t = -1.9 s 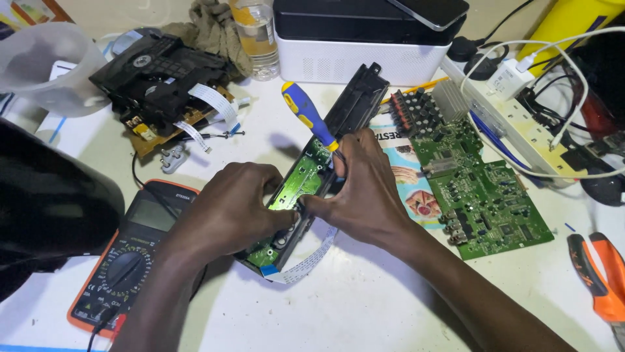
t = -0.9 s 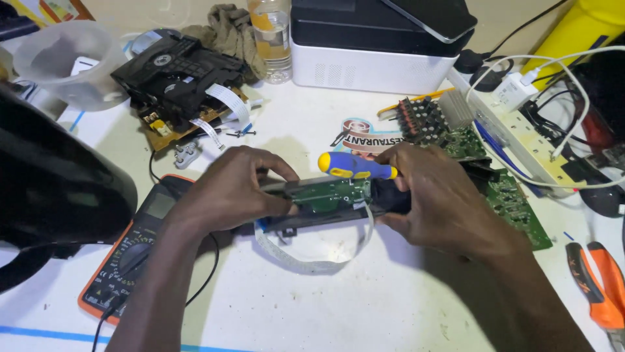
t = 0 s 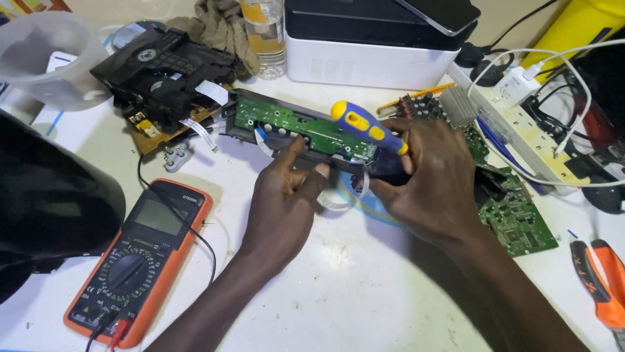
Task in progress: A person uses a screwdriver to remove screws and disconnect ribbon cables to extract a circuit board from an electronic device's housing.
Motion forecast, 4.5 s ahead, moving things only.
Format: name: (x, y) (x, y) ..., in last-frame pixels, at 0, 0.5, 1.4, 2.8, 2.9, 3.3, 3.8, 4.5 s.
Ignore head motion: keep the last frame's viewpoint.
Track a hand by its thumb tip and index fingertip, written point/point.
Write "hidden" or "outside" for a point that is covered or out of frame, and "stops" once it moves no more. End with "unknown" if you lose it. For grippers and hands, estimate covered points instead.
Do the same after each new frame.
black LG front panel housing: (366, 156) (354, 154) (364, 153) (374, 130) (373, 133) (353, 122) (317, 110) (306, 121)
narrow green display circuit board: (305, 130) (299, 142) (305, 137) hidden hidden hidden hidden hidden
blue and yellow screwdriver: (378, 133) (394, 116) (403, 99) (336, 179) (331, 207) (381, 250) (360, 148) (396, 137)
round black knob: hidden hidden hidden hidden hidden (354, 113) (332, 105) (312, 121)
left hand: (325, 169)/(298, 133) (330, 168)/(305, 164) (347, 164)/(309, 158) (331, 160)/(303, 145) (297, 126)/(275, 192) (251, 110)/(263, 181) (233, 108)/(262, 141) (184, 92)/(227, 110)
right hand: (376, 179)/(391, 136) (392, 174)/(382, 144) (379, 147)/(388, 133) (355, 141)/(395, 168) (351, 157)/(390, 175) (356, 161)/(397, 198) (369, 177)/(408, 205) (378, 186)/(415, 162)

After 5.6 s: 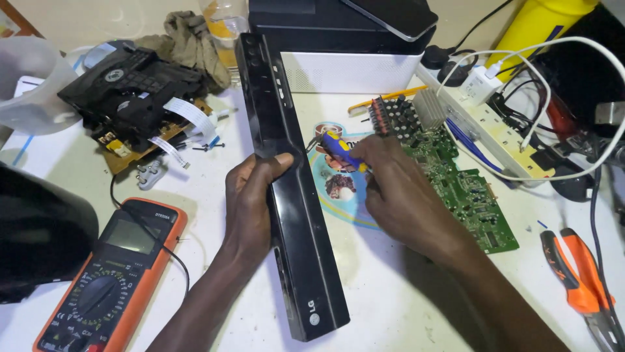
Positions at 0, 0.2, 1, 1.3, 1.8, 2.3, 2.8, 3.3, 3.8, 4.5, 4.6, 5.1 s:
black LG front panel housing: (291, 186) (295, 194) (285, 215) (306, 296) (306, 296) (306, 296) (306, 296) (308, 225) (285, 212) (281, 178) (278, 176) (287, 181)
narrow green display circuit board: hidden hidden (292, 147) (324, 122) (324, 122) (324, 122) (324, 122) (319, 141) (304, 122) hidden hidden hidden
blue and yellow screwdriver: (347, 154) (339, 150) (380, 157) stops
large green main circuit board: (454, 181) (454, 181) (454, 181) (454, 181) (454, 181) (454, 181) (454, 181) (454, 181) (431, 141) (451, 171) stops
left hand: (284, 159)/(291, 169) (293, 164)/(300, 176) (292, 156)/(252, 146) (406, 159)/(381, 133) (388, 164)/(393, 125) (342, 160)/(348, 146) (341, 166)/(350, 155) (344, 163)/(294, 133) (322, 169)/(299, 140) (295, 125)/(310, 137) (296, 123)/(312, 140) (299, 120)/(318, 137)
right hand: (380, 186)/(355, 157) (369, 193)/(349, 174) (337, 179)/(334, 182) (396, 143)/(342, 145) (389, 157)/(379, 152) outside/(609, 216) (574, 195)/(576, 193) (569, 194)/(564, 193) (395, 186)/(395, 155) (339, 174)/(325, 153) (345, 168)/(333, 158) (349, 165)/(341, 158)

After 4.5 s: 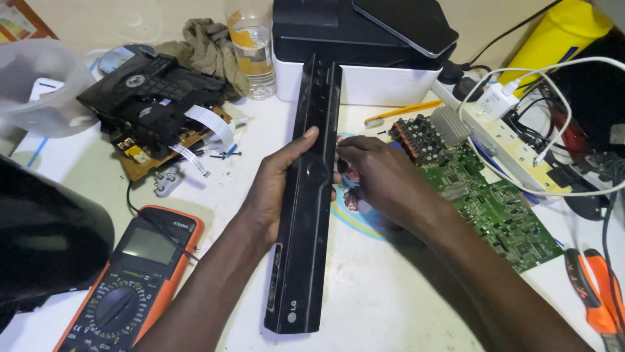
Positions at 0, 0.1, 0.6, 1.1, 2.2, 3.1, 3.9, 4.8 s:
black LG front panel housing: (309, 194) (306, 191) (315, 197) (313, 197) (300, 186) (300, 184) (357, 196) (355, 202)
round black knob: (315, 173) (316, 171) (317, 175) (312, 172) (293, 159) (298, 161) (352, 190) (354, 195)
left hand: (319, 138)/(331, 150) (320, 137)/(333, 153) (323, 134)/(340, 150) (315, 133)/(341, 145) (293, 120)/(313, 131) (279, 114)/(329, 135) (337, 146)/(351, 137) (347, 158)/(351, 146)
right hand: (356, 186)/(342, 165) (362, 181)/(349, 170) (367, 178)/(358, 171) (359, 187)/(362, 183) (379, 197)/(371, 184) (405, 172)/(401, 152) (372, 185)/(388, 187) (373, 186)/(388, 192)

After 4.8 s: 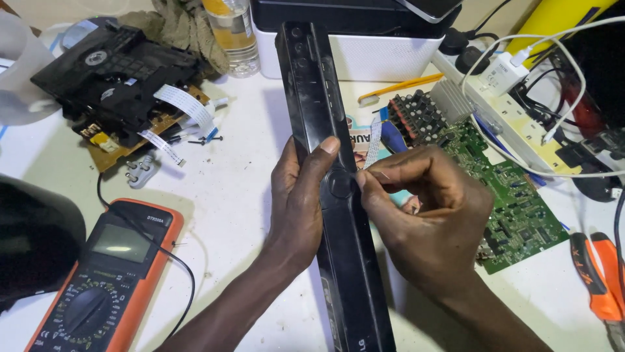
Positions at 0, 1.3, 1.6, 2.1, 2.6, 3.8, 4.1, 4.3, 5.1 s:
black LG front panel housing: (339, 196) (331, 200) (338, 202) (339, 203) (325, 194) (303, 184) (261, 168) (245, 174) (245, 176)
round black knob: (341, 184) (343, 179) (350, 180) (355, 182) (406, 147) (354, 168) (352, 165) stops
left hand: (332, 143)/(338, 128) (310, 126)/(332, 127) (324, 130)/(336, 131) (328, 131)/(343, 137) (303, 114)/(365, 143) (283, 92)/(339, 117) (217, 60)/(283, 87) (207, 58)/(287, 75) (209, 60)/(291, 81)
right hand: (362, 173)/(379, 181) (344, 195)/(351, 169) (348, 192)/(352, 181) (351, 191)/(359, 183) (406, 154)/(412, 142) (365, 184)/(363, 169) (395, 175)/(376, 166) (395, 157)/(383, 147) (342, 175)/(335, 154)

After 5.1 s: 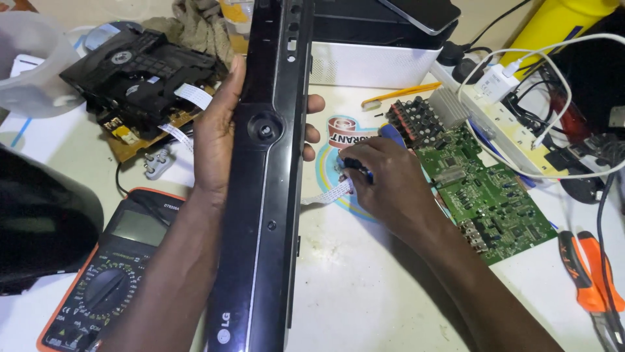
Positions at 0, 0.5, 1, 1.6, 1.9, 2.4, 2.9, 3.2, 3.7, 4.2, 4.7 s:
black LG front panel housing: (262, 166) (285, 163) (298, 171) (299, 173) (302, 170) (299, 167) (313, 150) (334, 154) (337, 165) (337, 178) (339, 185)
narrow green display circuit board: hidden hidden hidden hidden hidden hidden hidden hidden (300, 87) (319, 103) (325, 106)
round black knob: (353, 165) (496, 143) (524, 164) (548, 182) (558, 190) stops
left hand: (237, 60)/(307, 81) (256, 65)/(317, 85) (273, 73)/(326, 94) (279, 74)/(332, 102) (282, 75)/(332, 98) (276, 95)/(335, 108) (313, 101)/(304, 120) (329, 102)/(303, 127) (280, 84)/(342, 97) (299, 101)/(351, 105) (313, 110)/(289, 80)
right hand: (347, 173)/(341, 153) (517, 130)/(475, 129) (606, 192)/(623, 195) (577, 201)/(577, 196) (584, 208)/(573, 201) (424, 154)/(409, 148) (375, 144)/(369, 142) (332, 200)/(335, 155) (354, 177)/(327, 159) (358, 176)/(354, 145) (346, 195)/(345, 166)

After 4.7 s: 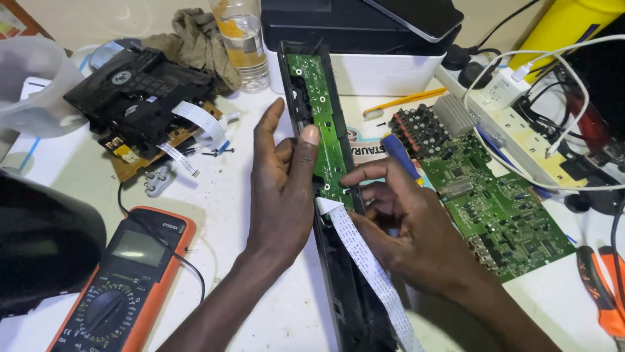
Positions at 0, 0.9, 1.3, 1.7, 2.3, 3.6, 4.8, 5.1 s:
black LG front panel housing: (337, 210) (345, 204) (348, 216) (340, 221) (347, 223) (381, 238) stops
narrow green display circuit board: (322, 127) (319, 122) (316, 134) (310, 146) (317, 145) (355, 96) (336, 136) (339, 135)
left hand: (309, 134)/(286, 100) (303, 138)/(315, 99) (331, 187)/(306, 140) (313, 191)/(304, 166) (326, 183)/(311, 162) (335, 148)/(324, 115) (348, 161)/(360, 128) (346, 159)/(349, 131)
right hand: (347, 217)/(345, 186) (358, 206)/(352, 180) (368, 211)/(356, 180) (370, 228)/(348, 190) (377, 223)/(351, 190) (393, 172)/(399, 156) (430, 156)/(453, 124) (432, 159)/(448, 126)

